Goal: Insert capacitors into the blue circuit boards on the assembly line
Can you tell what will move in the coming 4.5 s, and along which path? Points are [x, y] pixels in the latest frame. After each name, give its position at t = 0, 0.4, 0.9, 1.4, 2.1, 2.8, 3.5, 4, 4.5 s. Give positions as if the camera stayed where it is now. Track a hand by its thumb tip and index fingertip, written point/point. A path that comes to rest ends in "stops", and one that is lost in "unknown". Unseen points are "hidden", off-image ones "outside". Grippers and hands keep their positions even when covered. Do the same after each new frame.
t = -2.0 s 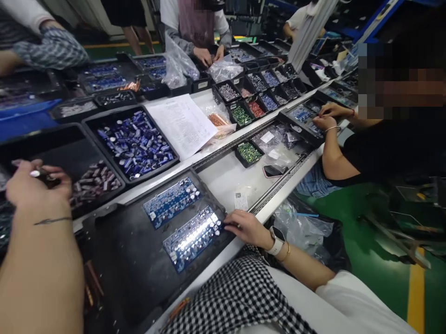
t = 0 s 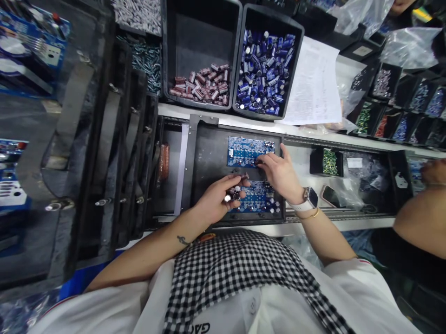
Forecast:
handful of brown capacitors: [234, 195] [235, 196] [232, 197] [226, 196] [226, 194] [224, 197] [238, 256] [225, 257] [222, 258]
left hand: [242, 178]/[246, 178] [238, 174]/[244, 183] [241, 184]/[247, 180] [234, 176]/[240, 182] [229, 175]/[237, 177] [226, 180]/[230, 190] [241, 232]/[249, 241] [237, 241]/[240, 246] [236, 240]/[234, 245]
right hand: [262, 164]/[257, 162] [260, 168]/[252, 162] [250, 162]/[244, 164] [249, 162]/[243, 164] [237, 169]/[231, 168] [235, 161]/[233, 162] [241, 215]/[236, 211] [234, 217]/[232, 211] [233, 222]/[226, 215]

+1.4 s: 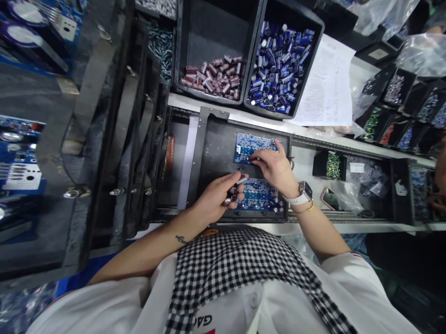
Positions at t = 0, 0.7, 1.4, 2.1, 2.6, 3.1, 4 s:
handful of brown capacitors: [233, 192] [233, 191] [231, 194] [241, 252] [229, 252] [226, 254] [239, 243]
left hand: [243, 173]/[248, 179] [237, 172]/[244, 174] [234, 177]/[238, 187] [245, 229]/[254, 238] [242, 238]/[245, 243] [241, 237]/[239, 242] [248, 236]/[255, 235]
right hand: [257, 160]/[250, 161] [246, 166]/[240, 165] [244, 158]/[240, 159] [246, 212]/[241, 208] [239, 214]/[236, 208] [238, 219]/[231, 212] [254, 212]/[246, 209]

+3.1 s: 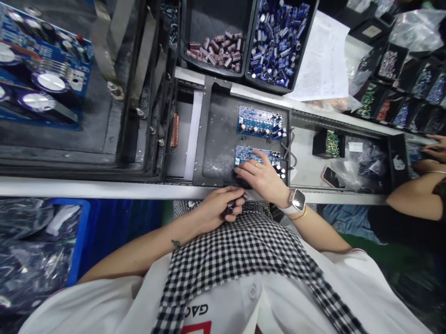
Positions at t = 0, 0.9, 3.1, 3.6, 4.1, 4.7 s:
handful of brown capacitors: [231, 206] [243, 198] hidden hidden hidden hidden
left hand: [245, 191]/[243, 195] [251, 193]/[257, 191] [214, 4]/[212, 5] [262, 125]/[269, 124] [265, 165]/[266, 161] [271, 160]/[265, 166]
right hand: [241, 177]/[234, 174] [256, 174]/[249, 173] [269, 175]/[263, 173] [268, 176]/[262, 174] stops

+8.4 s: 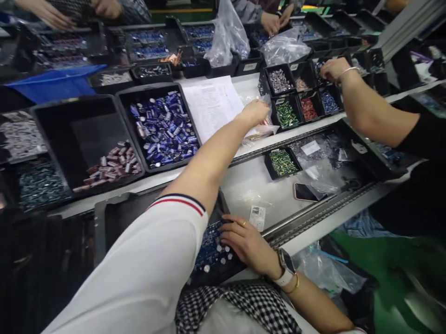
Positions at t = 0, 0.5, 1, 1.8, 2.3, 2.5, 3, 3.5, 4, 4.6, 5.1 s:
bunch of copper strips: hidden [250, 117] [231, 155] [166, 281] [167, 273] [152, 269] [123, 243] [119, 247] [116, 245] [146, 255] [147, 259]
single copper strip: hidden hidden hidden hidden hidden hidden hidden [183, 208] [179, 217] [185, 214] [191, 213]
left hand: [263, 115]/[266, 117] [254, 112]/[255, 117] unknown
right hand: [224, 243]/[219, 240] [229, 239]/[223, 238] [231, 237]/[223, 238] [225, 231]/[226, 236] [222, 240]/[217, 235] [178, 279]/[176, 267] [172, 205]/[167, 210] [174, 205]/[172, 209] [190, 214]/[181, 217] [192, 209]/[185, 214] [197, 260]/[184, 262]

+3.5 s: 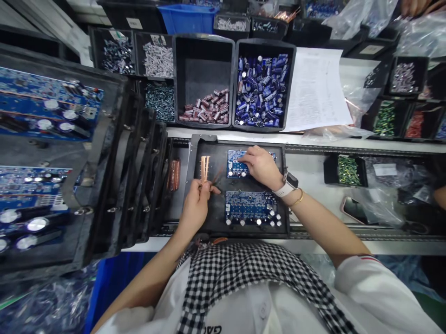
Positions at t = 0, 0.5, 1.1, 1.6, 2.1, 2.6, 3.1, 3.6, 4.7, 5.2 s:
bunch of copper strips: [205, 170] [211, 166] [221, 185] [226, 188] [231, 194] [210, 192] [197, 196] [183, 201] hidden hidden
single copper strip: [247, 165] [250, 170] [249, 170] [254, 172] [254, 172] [254, 172] [254, 172] [254, 172] hidden hidden
left hand: [209, 182]/[209, 188] [222, 179]/[222, 184] [216, 192]/[219, 194] [223, 200]/[226, 195] [227, 209]/[229, 208] [213, 205]/[215, 202] [209, 210]/[214, 208] [183, 218]/[191, 211] unknown
right hand: [245, 159]/[238, 162] [265, 170]/[254, 170] [260, 169]/[249, 171] [258, 208]/[245, 205] [257, 214]/[248, 205] [262, 218]/[250, 216] [261, 222]/[251, 219] [262, 220]/[252, 219] [316, 209]/[319, 195] outside

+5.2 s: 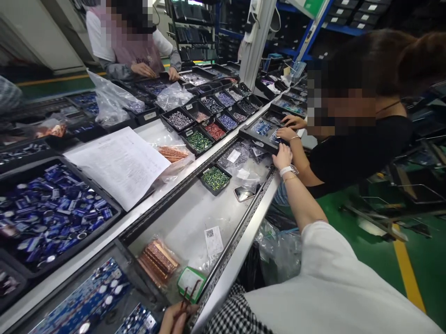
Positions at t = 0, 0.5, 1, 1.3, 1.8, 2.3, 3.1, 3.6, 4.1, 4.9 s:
black tray with two blue circuit boards: [268, 133] [260, 145] [224, 203] [215, 221] outside outside outside stops
bunch of copper strips: hidden [189, 259] [194, 212] [177, 221] outside outside outside outside outside outside
right hand: [274, 155]/[280, 144] [265, 169]/[269, 161] [248, 174]/[250, 163] [238, 184]/[237, 178] [181, 279]/[180, 246] [143, 331]/[144, 287] outside outside outside outside

